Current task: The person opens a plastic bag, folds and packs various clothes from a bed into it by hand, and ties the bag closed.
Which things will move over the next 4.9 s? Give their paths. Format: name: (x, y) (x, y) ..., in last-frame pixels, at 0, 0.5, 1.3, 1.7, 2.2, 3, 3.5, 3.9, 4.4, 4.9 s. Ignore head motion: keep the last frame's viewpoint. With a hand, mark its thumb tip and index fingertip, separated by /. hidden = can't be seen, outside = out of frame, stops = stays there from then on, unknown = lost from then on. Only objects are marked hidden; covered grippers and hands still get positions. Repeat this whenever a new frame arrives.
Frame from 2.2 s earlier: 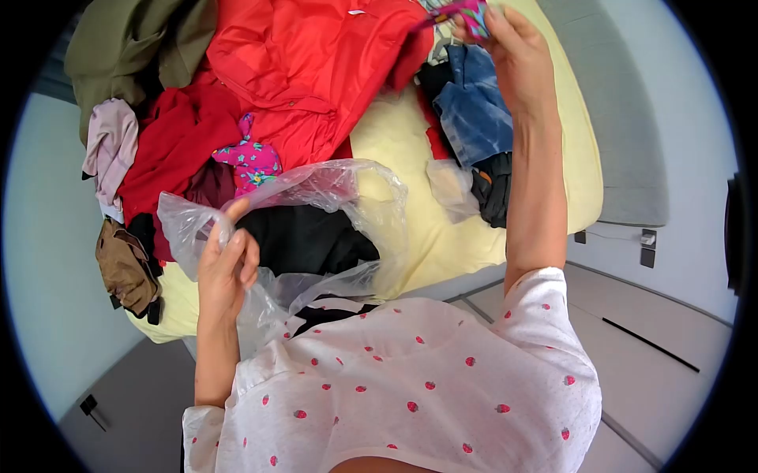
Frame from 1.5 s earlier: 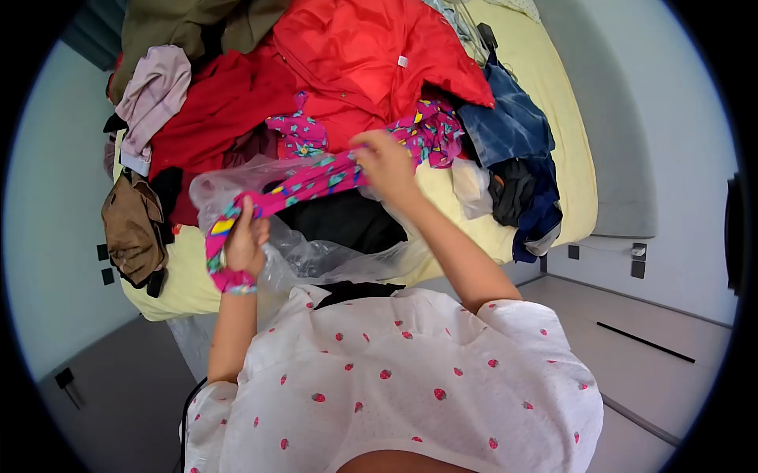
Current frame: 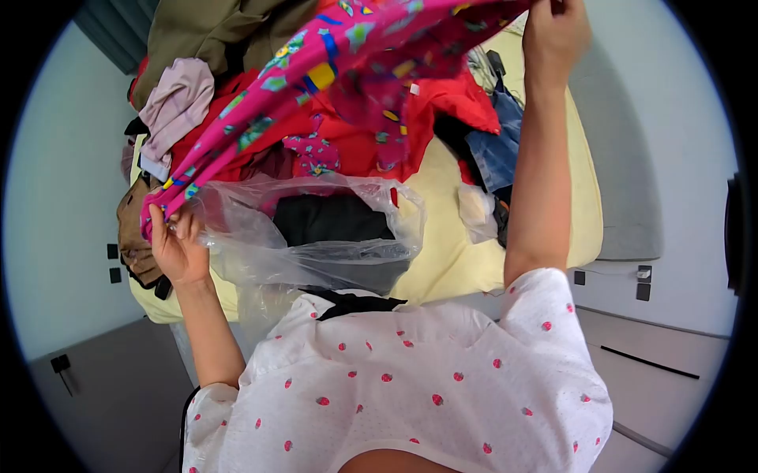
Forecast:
large clear plastic bag: (306, 236) (324, 244) (313, 235) (311, 234) (311, 237) (319, 225) (342, 221) (352, 213) (357, 213) (357, 221)
pink patterned leggings: (349, 65) (369, 150) (352, 155) (359, 155) (417, 144) (444, 108) (437, 149) (429, 143) (460, 132) (413, 184)
left hand: (149, 210)/(162, 197) (283, 253)/(291, 258) (296, 308)/(303, 313) (297, 266)/(308, 271) (293, 270)/(302, 275) (282, 243)/(297, 247) (311, 241)/(323, 245) (329, 237)/(339, 241) (339, 230)/(345, 234) (337, 233)/(343, 237)
right hand: outside (435, 186)/(435, 180) (362, 144)/(374, 137) (385, 158)/(380, 153) (481, 79)/(487, 87) (533, 51)/(530, 53) (451, 213)/(459, 215) (443, 129)/(459, 124) (497, 130)/(488, 113) (454, 216)/(453, 207)

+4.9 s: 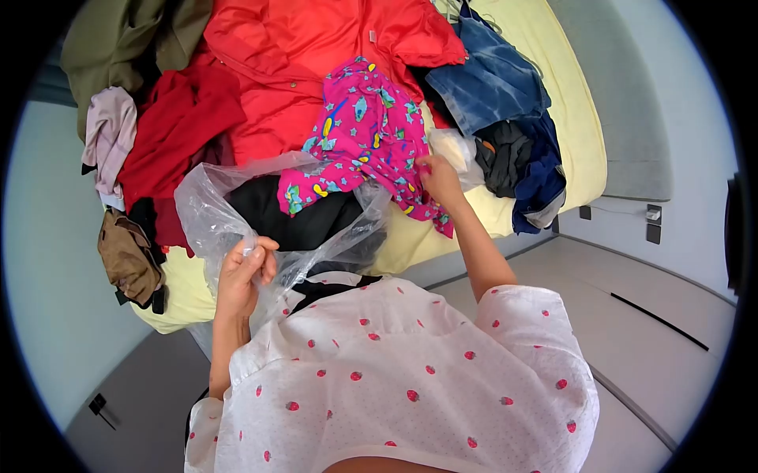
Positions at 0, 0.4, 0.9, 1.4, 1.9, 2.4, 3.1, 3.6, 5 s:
large clear plastic bag: (282, 225) (278, 223) (282, 220) (283, 218) (282, 222) (278, 219) (267, 245) (263, 249) (262, 257)
pink patterned leggings: (370, 142) (367, 137) (388, 133) (381, 128) (365, 137) (361, 139) (308, 164) (284, 152) (277, 167)
left hand: (260, 246)/(272, 246) (250, 254)/(264, 253) (261, 246)/(275, 247) (264, 249)/(277, 249) (264, 248)/(278, 249) (253, 236)/(269, 233) (245, 207)/(251, 190) (215, 158)/(218, 161) (210, 145)/(217, 140)
right hand: (424, 172)/(421, 162) (409, 110)/(407, 105) (458, 142)/(460, 126) (421, 107)/(431, 98) (344, 149)/(344, 138) (329, 158)/(329, 140) (336, 139)/(328, 129) (359, 88)/(362, 95) (271, 157)/(289, 139)

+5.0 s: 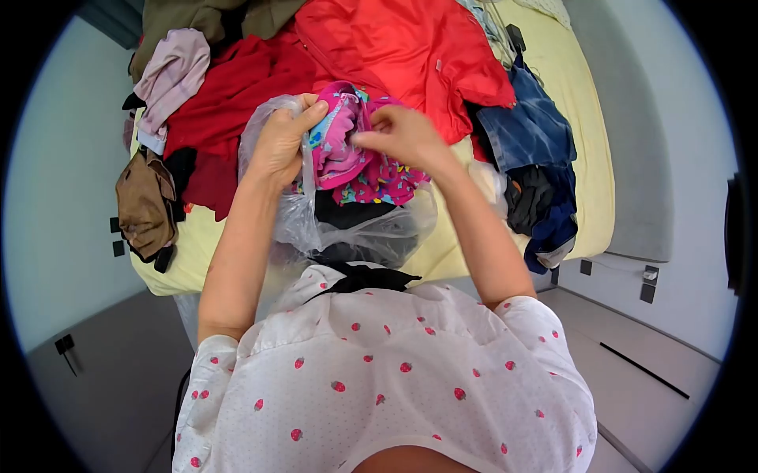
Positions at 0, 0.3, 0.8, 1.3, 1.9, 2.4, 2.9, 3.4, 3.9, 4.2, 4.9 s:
large clear plastic bag: (338, 219) (335, 220) (316, 211) (319, 213) (316, 235) (270, 205) (291, 187) (283, 191) (282, 188) (296, 188) (323, 199)
pink patterned leggings: (361, 148) (372, 132) (387, 115) (399, 99) (361, 167) (355, 187) (388, 177) (390, 186) (390, 180) (399, 168) (409, 141)
left hand: (325, 104)/(328, 103) (314, 129)/(308, 117) (217, 118)/(218, 110) (210, 89)/(211, 81) (198, 153)/(212, 172) (270, 256)/(267, 271) (351, 193)/(369, 172) (336, 184)/(334, 180) (339, 182)/(336, 181) (364, 194)/(369, 185) (262, 177)/(274, 180)
right hand: (365, 136)/(379, 128) (428, 60)/(423, 55) (541, 72)/(542, 57) (543, 49)/(531, 37) (452, 213)/(429, 210) (390, 134)/(388, 120) (402, 198)/(389, 190) (474, 169)/(466, 163) (473, 172)/(473, 158) (381, 202)/(373, 189) (420, 129)/(430, 117)

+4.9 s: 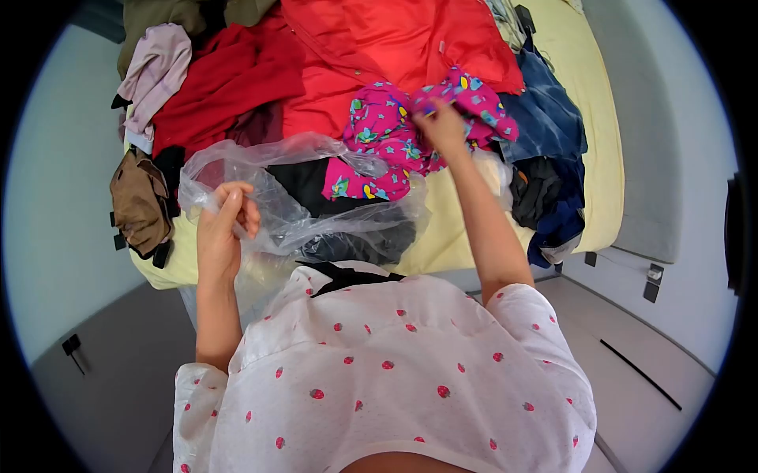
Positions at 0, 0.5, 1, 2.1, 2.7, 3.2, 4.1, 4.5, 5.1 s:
large clear plastic bag: (302, 207) (275, 224) (312, 302) (259, 288) (370, 232) (408, 187) (366, 261) (386, 333) (408, 335)
pink patterned leggings: (403, 132) (417, 129) (377, 129) (251, 217) (298, 205) (294, 195) stops
blue denim jeans: (547, 118) (547, 118) (547, 118) (547, 118) (547, 118) (544, 115) (541, 174) (420, 185) (311, 216)
left hand: (235, 188)/(249, 189) (137, 281)/(145, 236) (170, 208)/(199, 129) (121, 306)/(126, 238) (206, 187)/(224, 133) (235, 129)/(254, 96) (244, 88)/(287, 44) (306, 301)/(334, 211) (243, 387)/(265, 239)
right hand: (416, 118)/(428, 104) (438, 108)/(444, 100) (324, 218)/(321, 183) (247, 292)/(228, 264) (345, 200)/(333, 178) (560, 133)/(556, 141) (633, 241)/(633, 200) (458, 160)/(469, 142) (284, 193)/(282, 169)

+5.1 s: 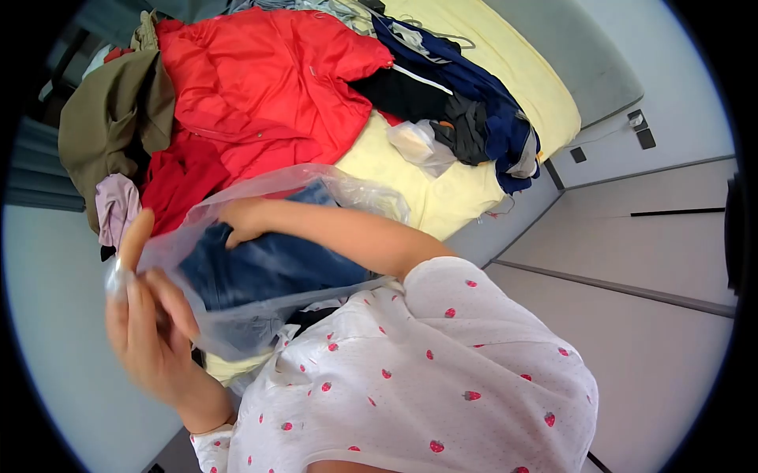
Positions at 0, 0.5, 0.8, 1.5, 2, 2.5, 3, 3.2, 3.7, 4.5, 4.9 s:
large clear plastic bag: (263, 260) (291, 215) (295, 199) (306, 194) (302, 200) (309, 192) (315, 184) (313, 184) (304, 203) (299, 220) (301, 215)
blue denim jeans: (272, 258) (272, 232) stops
small translucent white bag: (420, 147) (420, 147) (413, 140) (391, 155) (376, 152) (506, 39) (495, 27) stops
dark grey garment: (463, 128) (463, 128) (463, 128) (463, 128) (463, 128) (463, 128) (456, 125) (455, 131) (418, 101) (423, 136) (427, 148)
navy blue garment: (488, 101) (488, 101) (488, 101) (488, 101) (488, 101) (488, 101) (488, 101) (488, 101) (488, 101) (486, 84) (488, 104)
left hand: (128, 277)/(136, 215) (170, 210)/(180, 183) (185, 199)/(190, 181) (199, 188)/(208, 172) (192, 206)/(201, 188) unknown
right hand: (235, 247)/(228, 231) (308, 199)/(299, 189) (419, 156)/(429, 123) (379, 200)/(386, 188) (371, 157)/(369, 160) (517, 6)/(507, 5) (458, 131)/(475, 105) (468, 123)/(473, 114) (439, 117)/(442, 103) (514, 64)/(526, 71) (438, 160)/(471, 160)

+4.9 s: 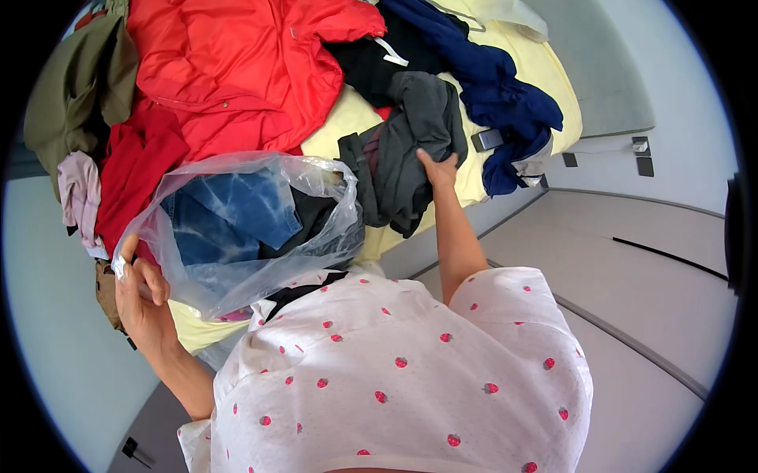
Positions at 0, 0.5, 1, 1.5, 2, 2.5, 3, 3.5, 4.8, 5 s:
large clear plastic bag: (249, 232) (260, 235) (230, 265) (212, 342) (179, 373) (177, 395) (235, 250) (241, 213) (240, 231) (239, 228)
dark grey garment: (409, 148) (401, 142) (385, 125) (206, 255) (213, 292) (250, 279) (247, 240) stops
black garment with white stripe: (373, 63) (373, 63) (373, 63) (373, 63) (373, 63) (373, 63) (373, 63) (385, 66) (313, 109) (311, 110)
left hand: (123, 265)/(134, 234) (136, 277)/(146, 245) (113, 295)/(108, 261) (90, 310)/(84, 271) (89, 381)/(73, 339) (132, 426)/(110, 370) (88, 270)/(84, 241) (106, 231)/(106, 211) (108, 254)/(110, 229) (109, 256)/(110, 231)
right hand: (420, 152)/(457, 155) (365, 164)/(414, 143) (444, 108)/(427, 78) (265, 321)/(258, 306) (225, 321)/(215, 303) (222, 344)/(205, 343) (295, 127)/(298, 112) (412, 59)/(412, 70) (345, 160)/(358, 118) (331, 142)/(350, 99)

